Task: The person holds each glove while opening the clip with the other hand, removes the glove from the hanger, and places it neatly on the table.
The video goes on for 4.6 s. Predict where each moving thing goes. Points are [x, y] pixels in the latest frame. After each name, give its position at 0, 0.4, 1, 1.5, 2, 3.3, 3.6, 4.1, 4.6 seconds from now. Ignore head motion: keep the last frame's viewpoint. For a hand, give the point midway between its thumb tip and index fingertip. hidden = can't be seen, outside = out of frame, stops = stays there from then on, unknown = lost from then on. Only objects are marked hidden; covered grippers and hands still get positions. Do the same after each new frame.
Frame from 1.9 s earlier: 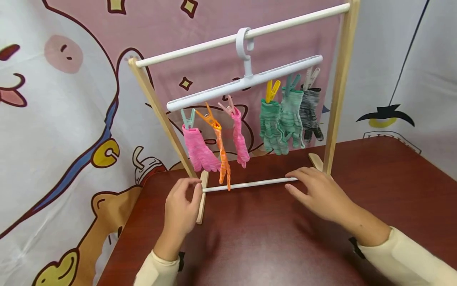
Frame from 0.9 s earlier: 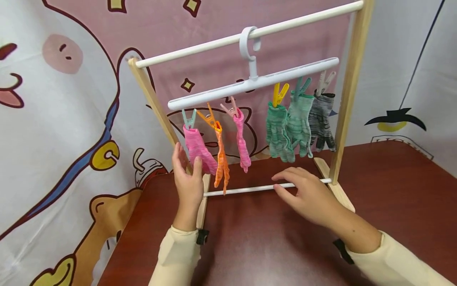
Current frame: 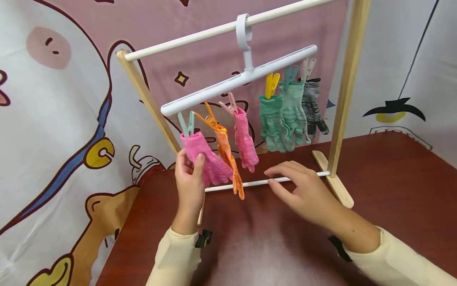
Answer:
pink knit glove: [206, 160] [222, 171] [236, 178] [239, 181] [239, 180] [241, 181] [239, 180] [245, 180] [246, 185]
mint green clothes peg: [187, 125] [187, 125] [187, 125] [187, 125] [187, 125] [187, 125] [223, 145] [227, 144] [231, 148]
left hand: [203, 150] [220, 157] [238, 166] [246, 170] [237, 165] [225, 149] [223, 139] [229, 134] [234, 138]
right hand: [272, 179] [267, 182] [254, 168] [251, 172] [251, 177] stops

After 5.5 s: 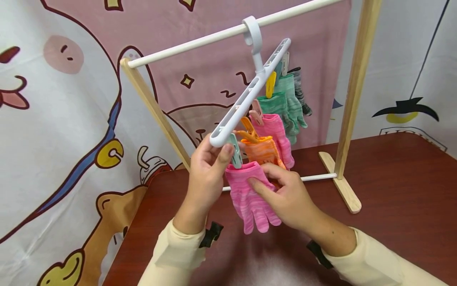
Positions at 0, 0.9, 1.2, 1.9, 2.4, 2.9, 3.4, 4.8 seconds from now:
pink knit glove: [251, 195] [252, 197] [253, 198] [254, 199] [253, 198] [253, 200] [248, 203] [241, 206]
mint green clothes peg: [235, 151] [231, 150] [225, 150] [187, 124] stops
left hand: [238, 139] [233, 136] [231, 139] [229, 159] [249, 182] [253, 194] [244, 201] [237, 204]
right hand: [253, 179] [253, 181] [254, 182] [254, 183] [254, 182] [254, 184] [252, 188] [348, 162]

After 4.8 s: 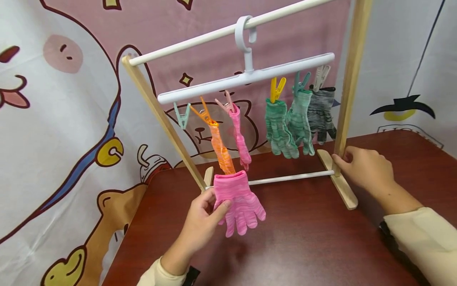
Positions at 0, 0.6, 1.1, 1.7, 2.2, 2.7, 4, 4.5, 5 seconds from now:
pink knit glove: [239, 203] [209, 201] [187, 204] [184, 205] [187, 207] [186, 209] [171, 201] stops
left hand: [234, 201] [203, 195] [184, 192] [183, 196] [186, 201] [184, 202] [198, 177] [214, 151] [218, 129]

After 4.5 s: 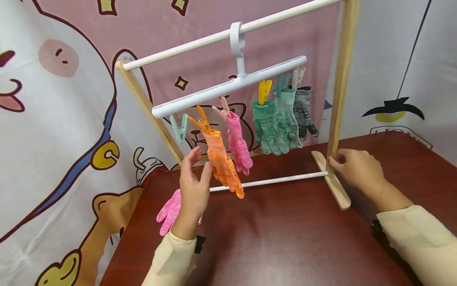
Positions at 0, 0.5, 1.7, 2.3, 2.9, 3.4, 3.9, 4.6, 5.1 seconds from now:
orange knit glove: [223, 164] [223, 164] [225, 165] [232, 166] [234, 165] [234, 165] [239, 169] [242, 175] [244, 183]
orange clothes peg: [202, 122] [203, 123] [203, 123] [210, 125] [213, 125] [215, 126] [219, 126] stops
left hand: [210, 155] [213, 132] [202, 111] [208, 115] [212, 116] [216, 116] [221, 113] stops
right hand: [338, 162] [337, 162] [338, 163] [338, 163] [321, 161] [265, 159] [238, 143] [239, 146] [242, 156]

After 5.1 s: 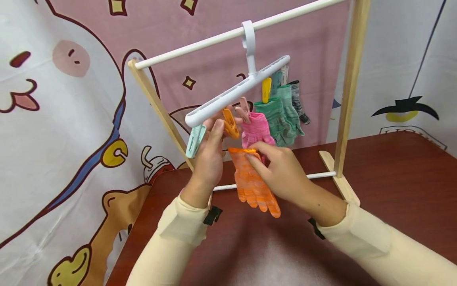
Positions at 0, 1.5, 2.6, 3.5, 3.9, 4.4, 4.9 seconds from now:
orange knit glove: [252, 182] [269, 186] [239, 209] [227, 225] [224, 223] [221, 219] [220, 219]
orange clothes peg: [230, 124] [204, 116] stops
left hand: [232, 113] [192, 160] [196, 163] stops
right hand: [251, 155] [270, 166] [245, 189] [237, 198] [236, 198] stops

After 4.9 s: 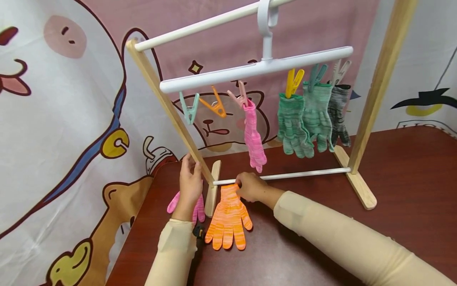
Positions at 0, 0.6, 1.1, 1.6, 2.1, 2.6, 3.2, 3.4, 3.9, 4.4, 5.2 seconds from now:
pink knit glove: [253, 137] [253, 137] [253, 137] [253, 137] [253, 137] [254, 136] [256, 139] [257, 140] [260, 143] stops
left hand: [202, 157] [202, 157] [202, 157] [202, 158] [201, 158] [202, 157] [202, 157] [202, 157] [202, 157] [206, 143] [258, 98]
right hand: [242, 190] [242, 192] [258, 185] [279, 156] [269, 139] [259, 143] [263, 149] [265, 151] [269, 156] stops

